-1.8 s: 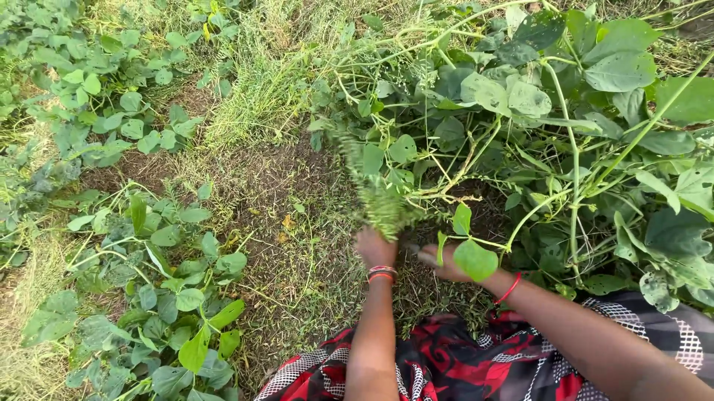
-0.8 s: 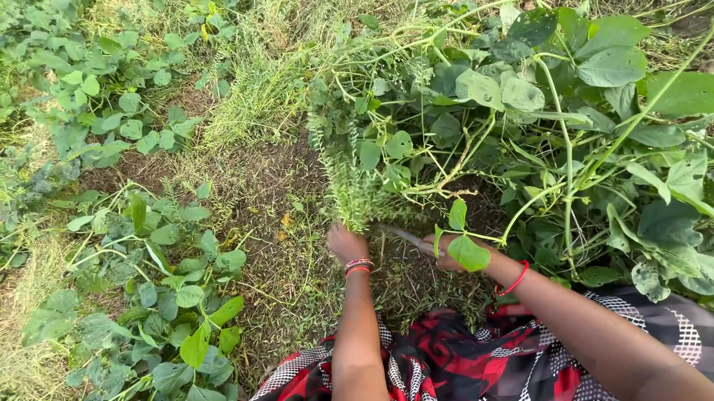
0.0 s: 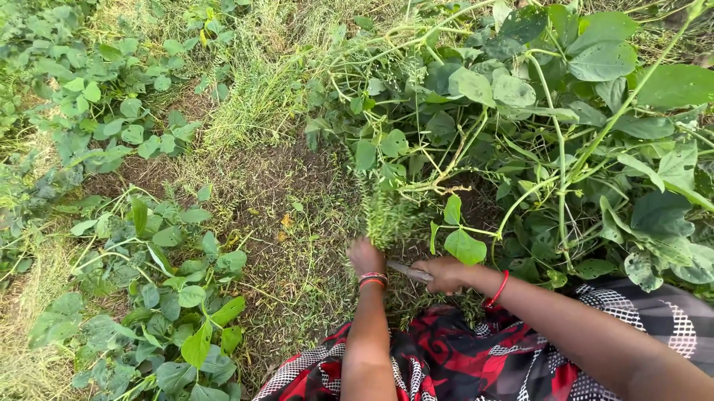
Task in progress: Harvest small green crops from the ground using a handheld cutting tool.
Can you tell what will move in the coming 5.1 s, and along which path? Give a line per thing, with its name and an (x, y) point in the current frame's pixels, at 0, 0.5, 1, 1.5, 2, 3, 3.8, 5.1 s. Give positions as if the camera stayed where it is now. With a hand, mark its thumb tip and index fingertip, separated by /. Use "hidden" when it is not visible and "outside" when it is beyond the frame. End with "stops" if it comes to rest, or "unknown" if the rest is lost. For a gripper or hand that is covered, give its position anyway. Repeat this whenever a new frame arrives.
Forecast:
small metal sickle: (408, 271) (425, 227) (411, 273) (430, 241) (440, 236) (398, 281) (406, 287) (398, 257)
bunch of feathery green sprigs: (386, 212) (364, 200) (395, 213) (390, 176) (379, 193) (350, 207) (392, 223) (336, 208)
left hand: (372, 250)/(368, 243) (368, 242)/(353, 229) (387, 246)/(379, 236) (386, 211)/(372, 202) (386, 224)/(368, 213) (350, 248)/(343, 243) (382, 265)/(375, 254) (347, 255)/(327, 245)
right hand: (429, 292)/(411, 270) (437, 234)/(434, 233) (424, 292)/(420, 271) (448, 276)/(447, 258) (443, 265)/(453, 251) (417, 300)/(410, 284) (425, 302)/(415, 285) (422, 288)/(413, 268)

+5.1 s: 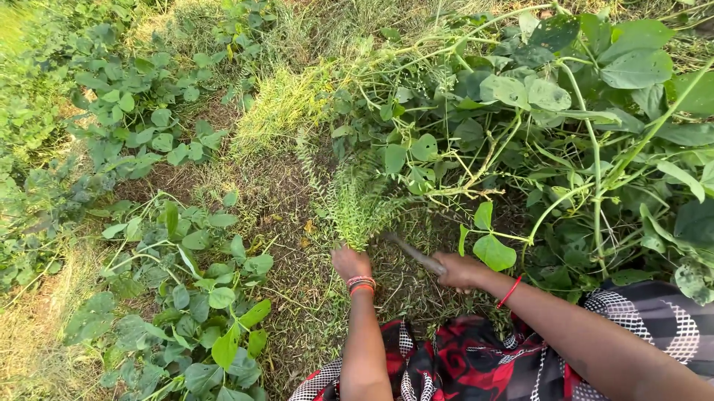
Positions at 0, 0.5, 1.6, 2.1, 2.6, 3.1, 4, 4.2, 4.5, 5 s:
small metal sickle: (417, 255) (423, 287) (421, 288) (420, 262) (418, 288) (429, 255) (419, 247) (433, 266) (426, 281) (420, 245)
bunch of feathery green sprigs: (356, 208) (407, 222) (405, 221) (380, 213) (396, 221) (371, 205) (355, 203) (410, 215) (417, 217) (341, 202)
left hand: (366, 254)/(347, 245) (401, 263)/(391, 251) (395, 265)/(386, 252) (394, 252)/(372, 247) (389, 266)/(377, 251) (387, 240)/(366, 238) (368, 244)/(354, 241) (418, 244)/(391, 235) (403, 256)/(396, 245) (353, 245)/(336, 242)
right hand: (442, 286)/(433, 267) (436, 303)/(427, 284) (440, 304)/(432, 288) (440, 289)/(435, 267) (437, 305)/(430, 290) (444, 281)/(440, 262) (439, 281)/(438, 263) (439, 284)/(438, 263) (437, 298)/(430, 279) (442, 278)/(435, 260)

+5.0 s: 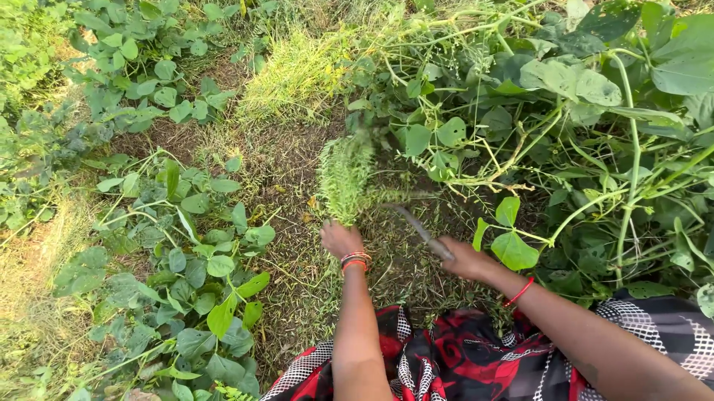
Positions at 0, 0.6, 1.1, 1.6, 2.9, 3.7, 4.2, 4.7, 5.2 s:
small metal sickle: (425, 234) (428, 272) (416, 247) (423, 275) (419, 268) (421, 271) (421, 271) (424, 274) (416, 280)
bunch of feathery green sprigs: (347, 180) (427, 206) (334, 192) (405, 204) (403, 214) stops
left hand: (355, 226)/(338, 221) (403, 242)/(398, 225) (347, 236)/(323, 231) (403, 258)/(393, 250) (376, 251)/(375, 240) (385, 257)/(368, 240) (383, 258)/(370, 237) (403, 246)/(365, 212) (386, 251)/(374, 234)
right hand: (443, 269)/(438, 251) (441, 291)/(429, 263) (443, 284)/(432, 257) (439, 295)/(425, 272) (438, 290)/(428, 264) (436, 291)/(429, 270) (437, 293)/(430, 273) (438, 296)/(432, 275) (439, 301)/(430, 284)

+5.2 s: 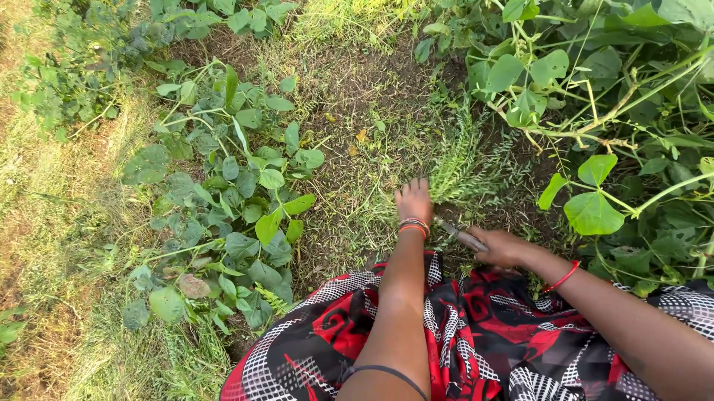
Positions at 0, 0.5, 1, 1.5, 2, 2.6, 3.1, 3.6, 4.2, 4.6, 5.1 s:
small metal sickle: (459, 234) (458, 213) (447, 233) (452, 203) (445, 240) (487, 214) (459, 221) (455, 216) (435, 218) (440, 220) (433, 210)
bunch of feathery green sprigs: (460, 162) (414, 136) (428, 149) (404, 130) (396, 133) (469, 132) (448, 131) (419, 136) (398, 154) (407, 162) (355, 156)
left hand: (430, 201)/(421, 181) (418, 189)/(394, 170) (398, 198)/(392, 179) (410, 178)/(387, 170) (388, 182)/(378, 174) (473, 181)/(439, 161) (414, 182)/(413, 171) (411, 189)/(395, 181) (383, 207)/(366, 194) (390, 219)/(383, 218) (362, 206)/(355, 212)
right hand: (479, 259)/(472, 241) (481, 247)/(475, 222) (476, 258)/(461, 234) (468, 236)/(465, 209) (466, 260)/(454, 233) (492, 236)/(490, 202) (481, 249)/(466, 215) (480, 250)/(463, 216) (462, 250)/(444, 218) (457, 250)/(443, 217) (466, 243)/(446, 214)

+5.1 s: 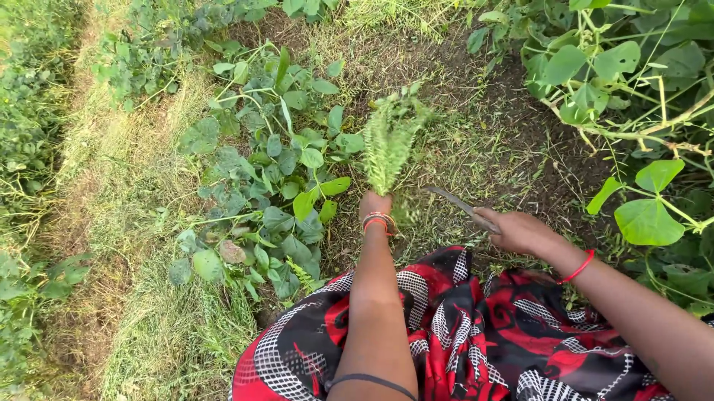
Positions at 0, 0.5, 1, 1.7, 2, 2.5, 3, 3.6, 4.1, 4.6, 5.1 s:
small metal sickle: (461, 205) (465, 213) (467, 210) (482, 236) (487, 218) (507, 231) (492, 236) (505, 226) (493, 197) (481, 229) (505, 186)
bunch of feathery green sprigs: (388, 144) (427, 158) (370, 128) (486, 145) (466, 137) (516, 153) (476, 134) (506, 144) (414, 113) (459, 136) (434, 112)
left hand: (390, 195)/(382, 200) (422, 215)/(413, 210) (386, 163)/(383, 173) (456, 194)/(450, 185) (434, 183)/(429, 175) (505, 200)/(480, 180) (442, 176)/(437, 167) (483, 187)/(474, 170) (404, 164)/(391, 151) (434, 179)/(431, 173) (441, 158)/(427, 154)
right hand: (491, 241)/(474, 211) (485, 249)/(471, 214) (492, 243)/(475, 211) (486, 258)/(480, 223) (514, 249)/(498, 217) (507, 249)/(510, 224) (517, 260)/(502, 236) (512, 249)/(511, 222) (517, 237)/(511, 211) (503, 256)/(495, 233) (515, 225)/(520, 201)

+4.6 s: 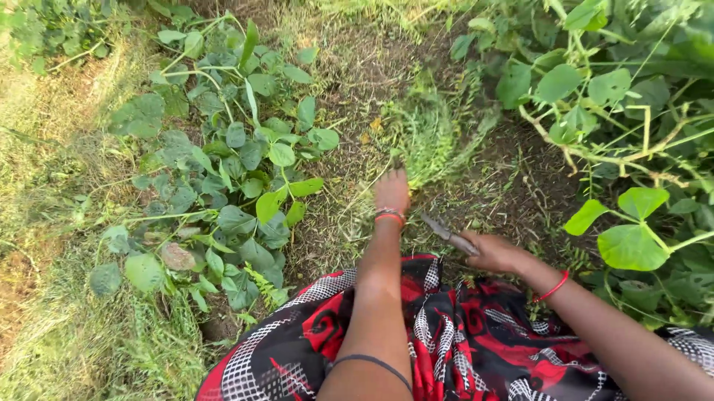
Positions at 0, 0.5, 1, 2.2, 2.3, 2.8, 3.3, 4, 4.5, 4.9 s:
small metal sickle: (447, 234) (473, 192) (460, 219) (470, 230) (465, 227) (478, 224) (445, 229) (438, 235) (431, 209) (445, 236)
bunch of feathery green sprigs: (430, 139) (407, 113) (448, 139) (476, 146) (464, 140) (481, 150) (445, 145) (432, 147) (392, 117) (463, 159)
left hand: (402, 181)/(400, 174) (412, 160)/(398, 155) (427, 191)/(423, 168) (446, 190)/(444, 173) (431, 174)/(433, 164) (464, 196)/(452, 174) (406, 179)/(407, 171) (411, 200)/(402, 186) (382, 171)/(369, 158) (429, 209)/(422, 189)
right hand: (468, 261)/(460, 238) (480, 231)/(485, 208) (475, 252)/(475, 231) (478, 252)/(476, 228) (483, 252)/(478, 229) (480, 247)/(484, 217) (471, 257)/(460, 234) (457, 259)/(448, 235) (461, 243)/(450, 218) (452, 259)/(449, 234)

